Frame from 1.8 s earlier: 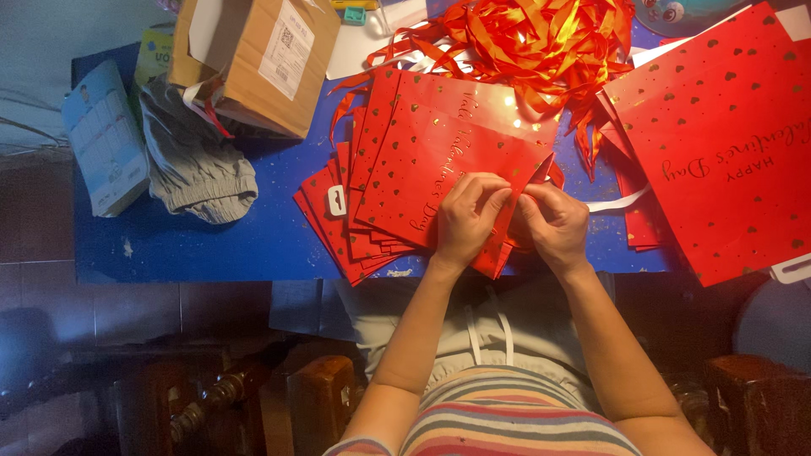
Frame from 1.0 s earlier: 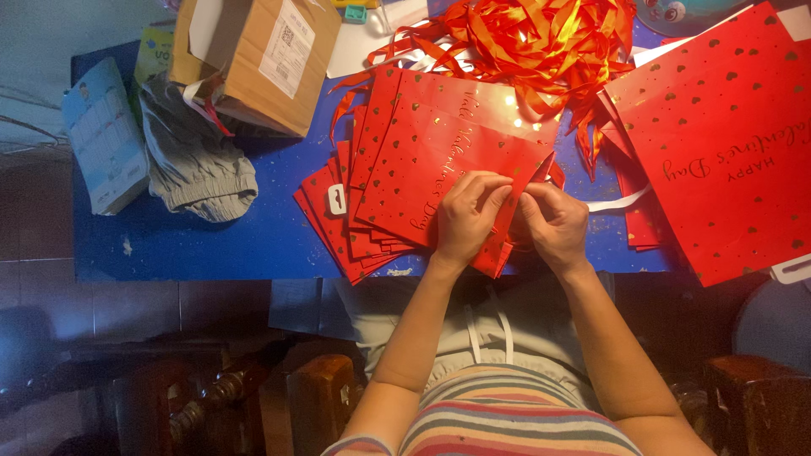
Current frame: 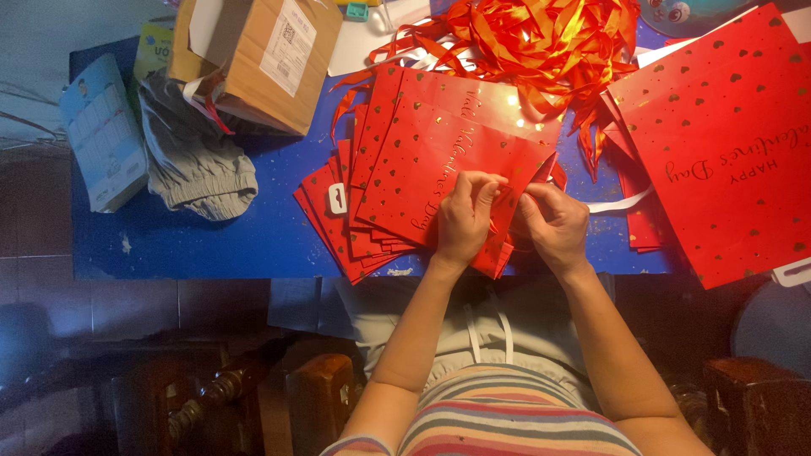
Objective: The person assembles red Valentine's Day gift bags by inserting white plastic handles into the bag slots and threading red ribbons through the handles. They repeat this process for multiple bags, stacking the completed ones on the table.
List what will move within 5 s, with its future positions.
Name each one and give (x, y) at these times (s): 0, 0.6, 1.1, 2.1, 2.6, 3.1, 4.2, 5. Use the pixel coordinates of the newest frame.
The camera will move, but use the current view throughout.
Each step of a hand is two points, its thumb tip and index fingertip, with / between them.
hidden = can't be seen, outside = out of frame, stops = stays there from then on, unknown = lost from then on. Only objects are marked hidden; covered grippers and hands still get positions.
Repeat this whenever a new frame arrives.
red satin ribbon: (511, 236) (512, 237) (513, 237) (514, 235) (513, 235) (511, 234) (473, 198) (494, 185)
left hand: (495, 182)/(493, 179) (509, 186)/(502, 181) (517, 193)/(512, 167) (512, 187)/(506, 183) (515, 193)/(508, 179) (507, 185)/(500, 184) (482, 181)/(478, 167) (501, 236)/(495, 227)

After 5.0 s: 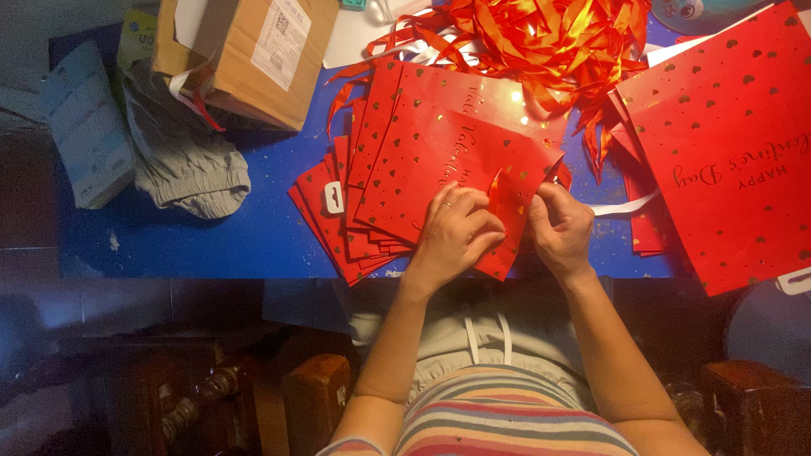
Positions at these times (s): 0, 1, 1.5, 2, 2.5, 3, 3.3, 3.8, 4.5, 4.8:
red satin ribbon: (495, 186) (476, 164) (478, 173) (480, 177) (477, 176) (473, 175) (473, 175) (473, 175) (469, 170) (505, 205)
left hand: (502, 239)/(496, 229) (500, 211)/(491, 206) (501, 213)/(494, 209) (514, 218)/(492, 210) (507, 214)/(494, 214) (504, 212)/(492, 213) (505, 211)/(493, 213) stops
right hand: (529, 195)/(529, 188) (509, 215)/(508, 196) (515, 212)/(516, 201) (513, 216)/(515, 206) (517, 209)/(520, 206) (511, 214)/(517, 207) (509, 213)/(521, 213) (509, 213)/(516, 206) (505, 217)/(512, 208) (519, 210)/(524, 208)

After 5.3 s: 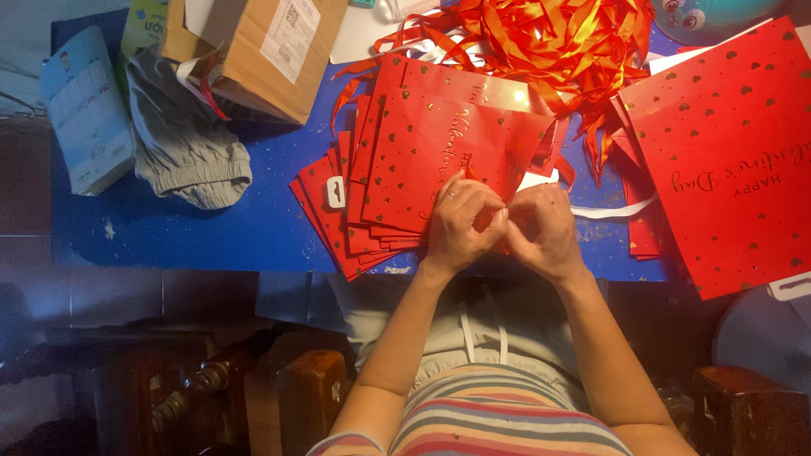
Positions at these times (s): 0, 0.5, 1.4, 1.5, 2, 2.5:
red satin ribbon: (471, 172) (495, 215) (510, 212) (514, 213) (490, 209) (489, 211)
right hand: (507, 217)/(516, 210) (514, 215)/(523, 206) (514, 213)/(525, 214) (521, 207)/(530, 209) (509, 214)/(519, 211) (513, 214)/(522, 209)

